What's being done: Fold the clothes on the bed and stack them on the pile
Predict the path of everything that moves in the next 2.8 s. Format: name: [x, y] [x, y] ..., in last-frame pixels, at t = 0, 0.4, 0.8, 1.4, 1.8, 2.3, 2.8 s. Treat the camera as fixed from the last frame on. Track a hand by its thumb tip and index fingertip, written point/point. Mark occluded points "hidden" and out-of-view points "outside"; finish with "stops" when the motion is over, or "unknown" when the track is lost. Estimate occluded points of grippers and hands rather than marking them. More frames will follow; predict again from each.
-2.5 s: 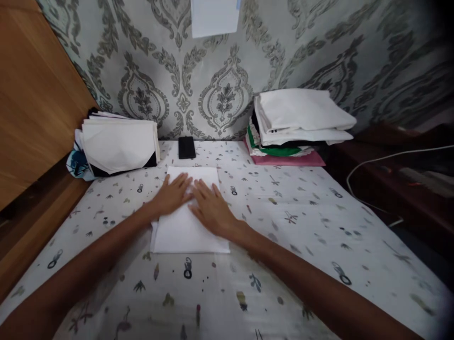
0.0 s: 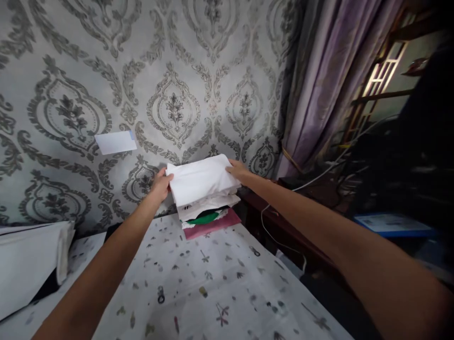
white printed T-shirt with black sleeves: [25, 266] [25, 266] [25, 266] outside [9, 268] outside outside
left hand: [174, 177]/[171, 169] [176, 184]/[172, 178] [197, 188]/[193, 180] [27, 286]/[28, 274] outside outside outside
right hand: [223, 169]/[221, 164] [222, 178]/[223, 172] [192, 181]/[194, 174] [196, 178]/[197, 172] [168, 246]/[164, 244] outside outside

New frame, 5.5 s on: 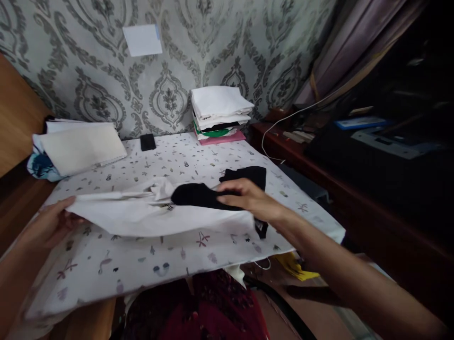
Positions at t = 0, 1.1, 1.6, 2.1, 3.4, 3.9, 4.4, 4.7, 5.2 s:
white printed T-shirt with black sleeves: [167, 210] [183, 172] [183, 188] [189, 209] [179, 202] stops
left hand: [78, 200]/[79, 200] [105, 188]/[107, 192] [117, 194]/[114, 194] [107, 216]/[105, 218] unknown
right hand: [216, 197]/[215, 197] [263, 191]/[260, 194] [222, 209]/[216, 198] [250, 213]/[242, 213] [216, 147]/[213, 142] [227, 161]/[227, 160] [218, 147]/[218, 144] [196, 138]/[196, 138] [203, 143]/[195, 136]

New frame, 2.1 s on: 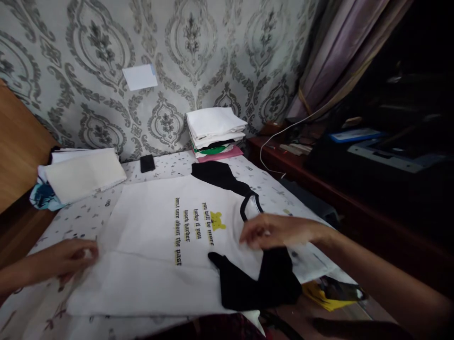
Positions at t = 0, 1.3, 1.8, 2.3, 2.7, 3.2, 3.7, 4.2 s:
white printed T-shirt with black sleeves: [186, 238] [178, 225] [177, 222] [181, 222] [180, 225] [179, 224] [172, 222] [173, 220]
right hand: [249, 242]/[242, 241] [213, 165]/[210, 161] [225, 180]/[225, 179] [214, 166]/[215, 163] [193, 158]/[193, 158] [200, 162]/[192, 156] [240, 180]/[237, 176] [237, 178]/[234, 177]

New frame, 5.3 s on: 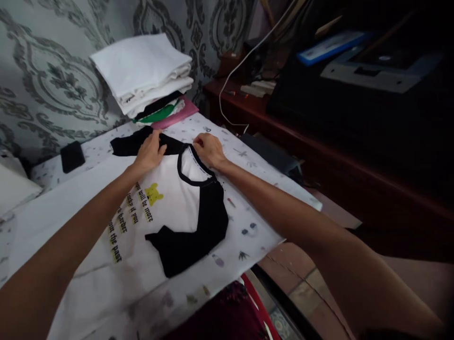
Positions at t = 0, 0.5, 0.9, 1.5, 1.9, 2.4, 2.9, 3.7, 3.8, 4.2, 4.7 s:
white printed T-shirt with black sleeves: [122, 225] [111, 226] [110, 233] [115, 232] [119, 229] [113, 239] [92, 280] [105, 242] [107, 240] [104, 260] [105, 263]
left hand: [166, 148]/[163, 135] [199, 201]/[195, 179] [199, 216]/[197, 205] [175, 155]/[185, 152] [178, 151]/[182, 149] [183, 213]/[182, 204] outside [213, 192]/[219, 195] [213, 193]/[221, 195] [204, 192]/[215, 195] [212, 193]/[223, 192]
right hand: [199, 145]/[194, 147] [220, 192]/[223, 195] [226, 193]/[215, 179] [214, 196]/[205, 187] [225, 204]/[210, 209] [228, 238]/[209, 236] [256, 282]/[249, 284] outside outside/[270, 338] [210, 247]/[215, 205] [270, 335]/[261, 299]

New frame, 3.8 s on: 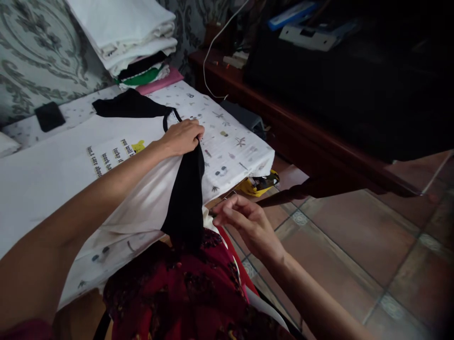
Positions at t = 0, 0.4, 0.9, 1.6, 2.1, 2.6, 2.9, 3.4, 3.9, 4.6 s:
white printed T-shirt with black sleeves: [99, 170] [99, 170] [100, 169] [100, 181] [114, 177] [85, 190] [99, 182] [97, 181] [97, 184] [103, 182]
left hand: [193, 139]/[199, 142] [184, 132]/[193, 133] [191, 137]/[200, 136] [77, 231]/[84, 221] unknown
right hand: [223, 208]/[223, 210] [186, 160]/[192, 140] [221, 201]/[220, 194] [215, 209]/[206, 204] [219, 221]/[213, 218] unknown

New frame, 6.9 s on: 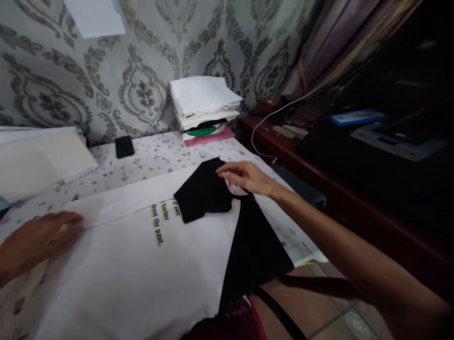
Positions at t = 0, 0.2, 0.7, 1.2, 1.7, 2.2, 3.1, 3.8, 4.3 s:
white printed T-shirt with black sleeves: [159, 236] [161, 236] [164, 234] [160, 232] [155, 204] [156, 207] [159, 212] [167, 214] [164, 207]
left hand: [80, 218]/[82, 216] [85, 198]/[86, 196] [72, 205]/[58, 206] [49, 196]/[43, 197] [65, 173]/[63, 175] [82, 178]/[71, 177] [148, 193]/[153, 184] [169, 189]/[174, 189] [146, 180]/[141, 169]
right hand: [219, 175]/[214, 174] [211, 160]/[205, 157] [212, 165]/[223, 162] [221, 148]/[227, 143] [209, 139]/[210, 135] [211, 141]/[207, 138] [199, 182]/[192, 175] [216, 177]/[209, 181] [173, 174]/[171, 164]

